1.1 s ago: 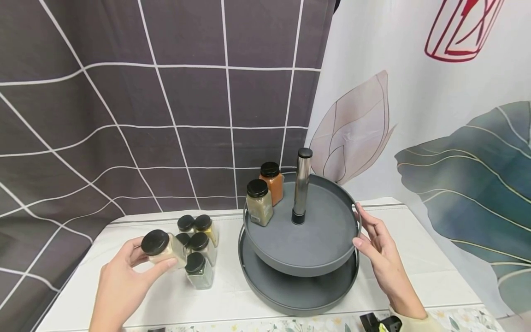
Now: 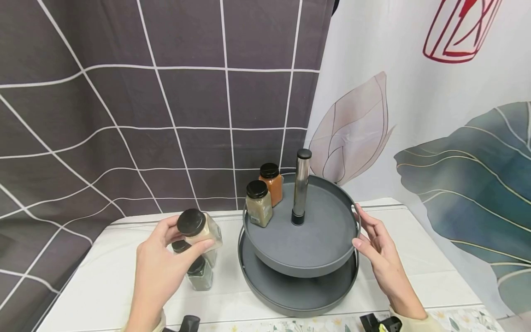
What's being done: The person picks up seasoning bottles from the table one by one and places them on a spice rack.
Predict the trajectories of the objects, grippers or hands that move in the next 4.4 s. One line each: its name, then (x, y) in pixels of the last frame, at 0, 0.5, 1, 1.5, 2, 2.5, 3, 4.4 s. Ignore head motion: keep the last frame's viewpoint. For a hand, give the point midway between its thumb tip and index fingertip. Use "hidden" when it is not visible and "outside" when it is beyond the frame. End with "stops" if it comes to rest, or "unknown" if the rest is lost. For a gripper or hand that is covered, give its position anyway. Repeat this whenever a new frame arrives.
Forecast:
black-lidded jar of cream-colored seasoning: (199, 230) (218, 223) (237, 218) (252, 218) (261, 222) (264, 225) (264, 226) (259, 223)
left hand: (204, 231) (224, 226) (242, 222) (257, 221) (265, 225) (267, 228) (266, 228) (253, 225)

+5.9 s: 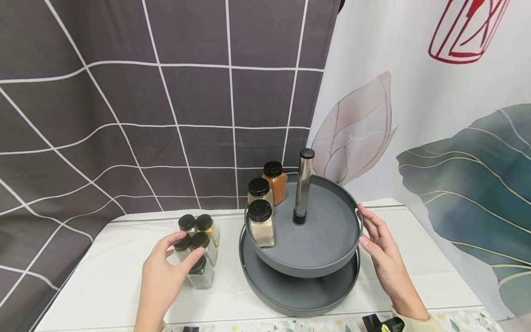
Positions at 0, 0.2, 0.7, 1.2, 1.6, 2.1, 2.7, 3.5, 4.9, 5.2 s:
black-lidded jar of green herbs: (201, 272) (201, 272) (201, 272) (201, 272) (198, 269) (198, 269) (198, 268) (196, 269) (196, 262) (195, 259)
left hand: (194, 242) (194, 246) (190, 253) (195, 263) (198, 267) (202, 269) (204, 269) (204, 273) (202, 264) (201, 261)

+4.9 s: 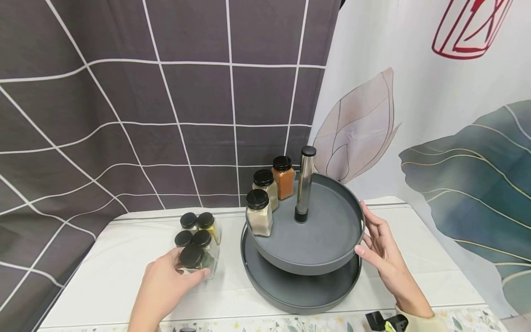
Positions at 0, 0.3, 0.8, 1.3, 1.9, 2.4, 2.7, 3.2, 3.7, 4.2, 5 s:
black-lidded jar of green herbs: (197, 260) (196, 257) (197, 253) (205, 245) (225, 234) (239, 226) (252, 225) (266, 228) (273, 229) stops
left hand: (204, 262) (202, 259) (204, 256) (212, 245) (234, 238) (246, 230) (258, 227) (274, 229) (281, 231) (283, 236) (283, 235)

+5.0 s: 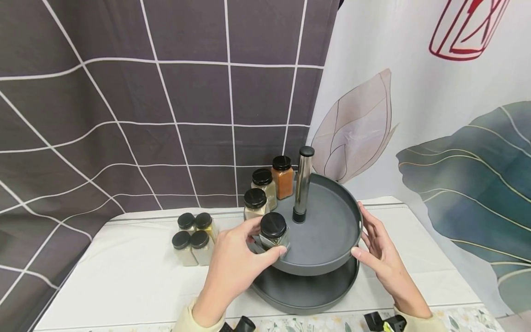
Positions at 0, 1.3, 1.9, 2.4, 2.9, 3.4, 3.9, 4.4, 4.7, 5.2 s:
left hand: (281, 236) (281, 234) (256, 234) (228, 232) (201, 233) (187, 232) (181, 234) (179, 237) (180, 239) (181, 243)

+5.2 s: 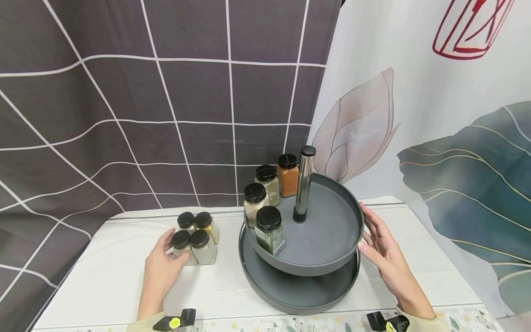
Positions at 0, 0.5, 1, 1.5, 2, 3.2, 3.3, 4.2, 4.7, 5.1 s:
black-lidded jar of grayish-beige seasoning: (184, 247) (184, 248) (184, 248) (183, 247) (183, 247) (180, 247) (179, 247) (174, 242) stops
left hand: (181, 242) (184, 246) (185, 249) (185, 249) (186, 248) (182, 246) (181, 246) (175, 239) stops

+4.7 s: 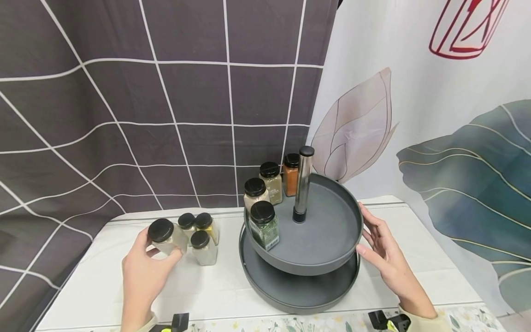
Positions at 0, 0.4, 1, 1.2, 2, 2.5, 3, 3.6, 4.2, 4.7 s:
black-lidded jar of grayish-beige seasoning: (168, 238) (169, 237) (181, 236) (184, 236) (202, 239) (218, 239) (237, 236) (261, 232) (277, 232) (287, 236)
left hand: (171, 237) (172, 237) (183, 238) (186, 238) (206, 240) (222, 241) (243, 239) (266, 233) (283, 231) (291, 235)

